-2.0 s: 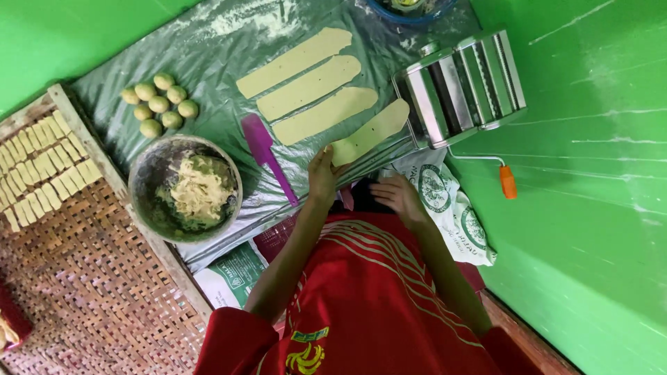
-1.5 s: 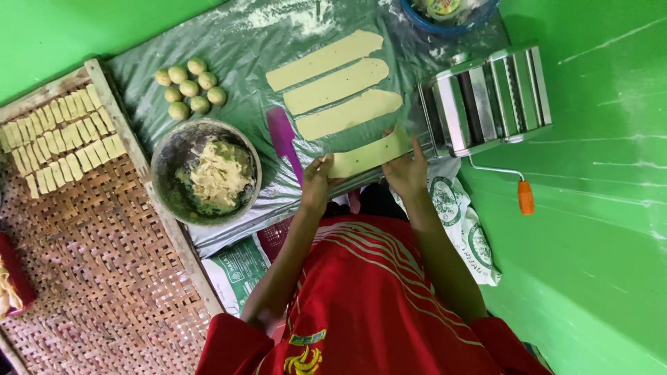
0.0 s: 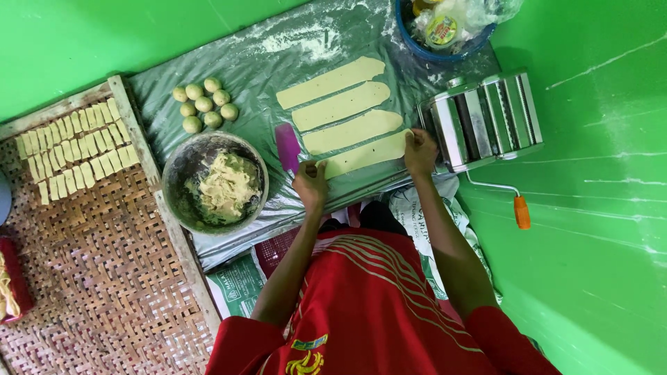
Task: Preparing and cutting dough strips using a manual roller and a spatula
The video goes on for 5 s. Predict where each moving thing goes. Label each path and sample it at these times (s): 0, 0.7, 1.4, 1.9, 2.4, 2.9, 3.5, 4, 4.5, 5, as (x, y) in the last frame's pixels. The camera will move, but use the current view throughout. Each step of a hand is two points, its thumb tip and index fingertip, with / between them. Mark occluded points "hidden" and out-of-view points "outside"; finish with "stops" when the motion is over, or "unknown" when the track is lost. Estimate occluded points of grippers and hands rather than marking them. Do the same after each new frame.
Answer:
purple plastic spatula: (290, 156) (290, 156) (290, 156) (290, 156) (290, 156) (290, 156) (282, 164) (285, 154) (290, 171) (291, 170)
left hand: (326, 162)/(317, 162) (332, 166)/(334, 154) (362, 178)/(332, 153) (359, 176)/(323, 155) (354, 172)/(328, 154) (364, 181)/(333, 159) (302, 193)/(293, 189) (306, 196)/(306, 198) (303, 169)/(298, 157) (308, 169)/(303, 157)
right hand: (408, 134)/(410, 130) (399, 141)/(400, 133) (382, 149)/(396, 127) (383, 151)/(401, 127) (384, 147)/(403, 123) (389, 144)/(407, 121) (302, 186)/(304, 178) (304, 168)/(308, 169) (313, 188)/(314, 181) (310, 188)/(316, 188)

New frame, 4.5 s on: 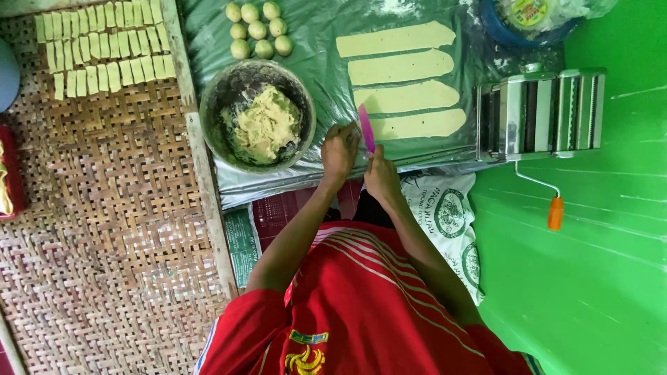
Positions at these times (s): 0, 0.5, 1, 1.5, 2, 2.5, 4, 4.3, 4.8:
purple plastic spatula: (368, 135) (367, 134) (370, 140) (375, 169) (398, 173) (374, 165) (368, 161) (372, 157) (379, 152)
left hand: (358, 137)/(355, 124) (361, 138)/(359, 125) (360, 138)/(359, 125) (360, 136)/(358, 127) (357, 138)/(356, 133) (348, 139)/(349, 137) (295, 124)/(266, 74) (294, 123)/(289, 99) (280, 110)/(283, 101)
right hand: (369, 159)/(369, 152) (366, 158)/(368, 160) (366, 164)/(368, 166) (372, 189)/(374, 195) (395, 184)/(388, 193) (374, 177)/(370, 187) (372, 171)/(367, 183) (375, 168)/(369, 181) (380, 164)/(372, 177)

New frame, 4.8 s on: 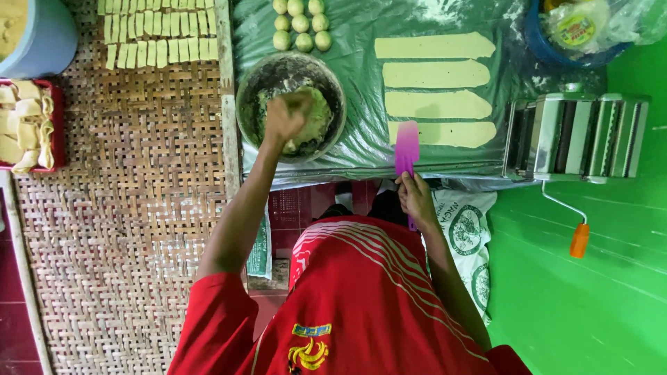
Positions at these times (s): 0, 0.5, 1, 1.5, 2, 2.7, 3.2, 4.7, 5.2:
purple plastic spatula: (406, 159) (410, 155) (407, 147) (408, 146) (409, 143) (405, 148) (406, 139) (404, 140) (405, 148)
left hand: (314, 108)/(317, 100) (322, 87)/(305, 87) (309, 73)/(309, 90) (306, 84)/(291, 99) (294, 68)/(276, 76) (352, 117)/(357, 116) (395, 140)/(390, 125) (392, 137)/(390, 121) (395, 139)/(388, 119)
right hand: (405, 172)/(395, 184) (408, 168)/(397, 179) (404, 162)/(395, 173) (406, 160)/(397, 169) (404, 158)/(400, 165) (405, 162)/(406, 164) (402, 161)/(405, 161) (397, 171)/(403, 165) (401, 172)/(403, 175)

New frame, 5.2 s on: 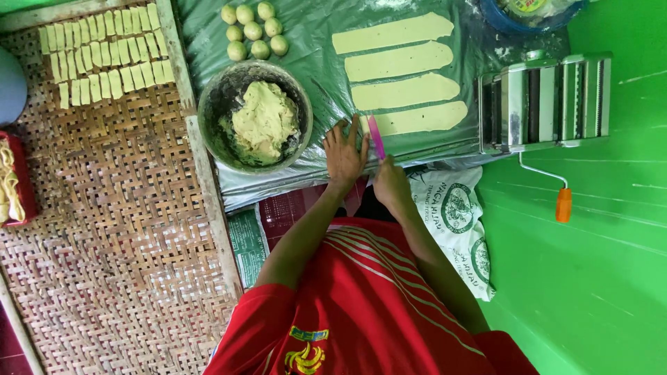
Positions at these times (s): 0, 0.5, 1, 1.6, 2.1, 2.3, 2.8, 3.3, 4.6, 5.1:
purple plastic spatula: (377, 143) (389, 148) (380, 132) (380, 132) (378, 126) (380, 135) (386, 146) (398, 138) (391, 129) (392, 130)
left hand: (366, 134)/(355, 116) (370, 136)/(355, 115) (371, 135)/(365, 115) (374, 132)/(370, 112) (373, 131)/(369, 111) (371, 130)/(367, 111) (372, 130)/(364, 111) (385, 138)/(382, 116) (382, 135)/(385, 119) (381, 135)/(374, 117)
right hand: (376, 167)/(380, 169) (389, 167)/(390, 174) (380, 151)/(382, 156) (380, 151)/(383, 157) (375, 147)/(379, 151) (379, 155)/(382, 161) (388, 168)/(390, 172) (398, 158)/(398, 161) (389, 154)/(391, 154) (390, 154)/(392, 152)

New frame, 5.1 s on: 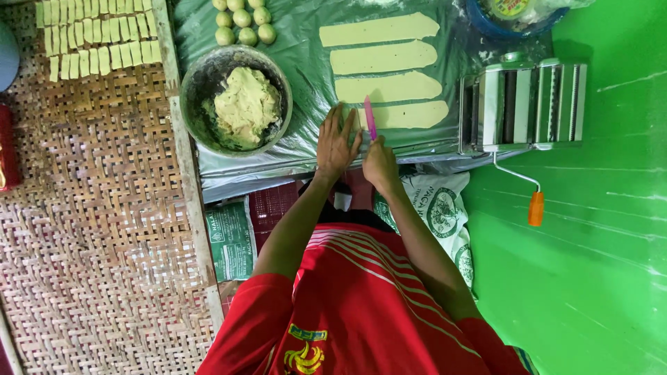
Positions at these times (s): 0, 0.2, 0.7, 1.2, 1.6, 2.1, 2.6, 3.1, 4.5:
purple plastic spatula: (371, 124) (376, 140) (385, 129) (378, 125) (377, 122) (377, 124) (381, 138) (389, 122) (387, 114)
left hand: (360, 129)/(354, 111) (357, 127)/(352, 110) (360, 134)/(366, 116) (368, 131)/(373, 111) (368, 132)/(373, 111) (367, 131)/(372, 110) (367, 131)/(369, 111) (378, 129)/(382, 107) (378, 133)/(381, 110)
right hand: (368, 148)/(372, 147) (376, 163)/(378, 164) (381, 147)/(383, 154) (377, 146)/(380, 148) (376, 145)/(380, 148) (376, 151)/(379, 149) (380, 161)/(383, 162) (389, 142)/(389, 146) (382, 138)/(386, 139)

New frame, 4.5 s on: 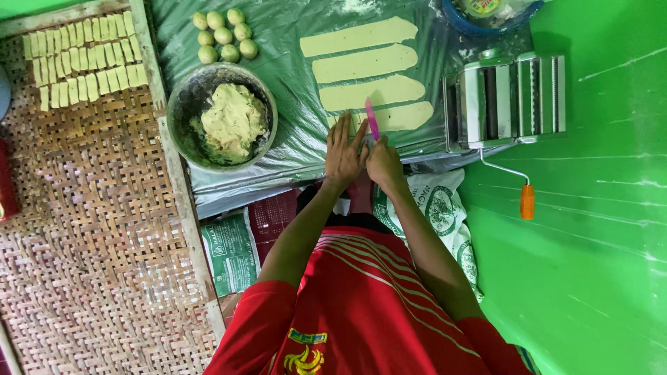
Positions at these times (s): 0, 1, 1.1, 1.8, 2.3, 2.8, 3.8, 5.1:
purple plastic spatula: (373, 124) (382, 128) (381, 128) (382, 131) (380, 126) (395, 153) (389, 123) (392, 136)
left hand: (367, 142)/(367, 120) (374, 146)/(373, 120) (374, 146)/(373, 119) (374, 145)/(373, 117) (373, 147)/(370, 118) (363, 139)/(366, 121) (381, 140)/(382, 115) (383, 145)/(382, 117)
right hand: (370, 147)/(375, 148) (381, 146)/(385, 153) (380, 147)/(384, 153) (382, 152)/(384, 158) (379, 147)/(381, 150) (398, 173)/(396, 179) (390, 140)/(393, 147) (391, 157)/(393, 163)

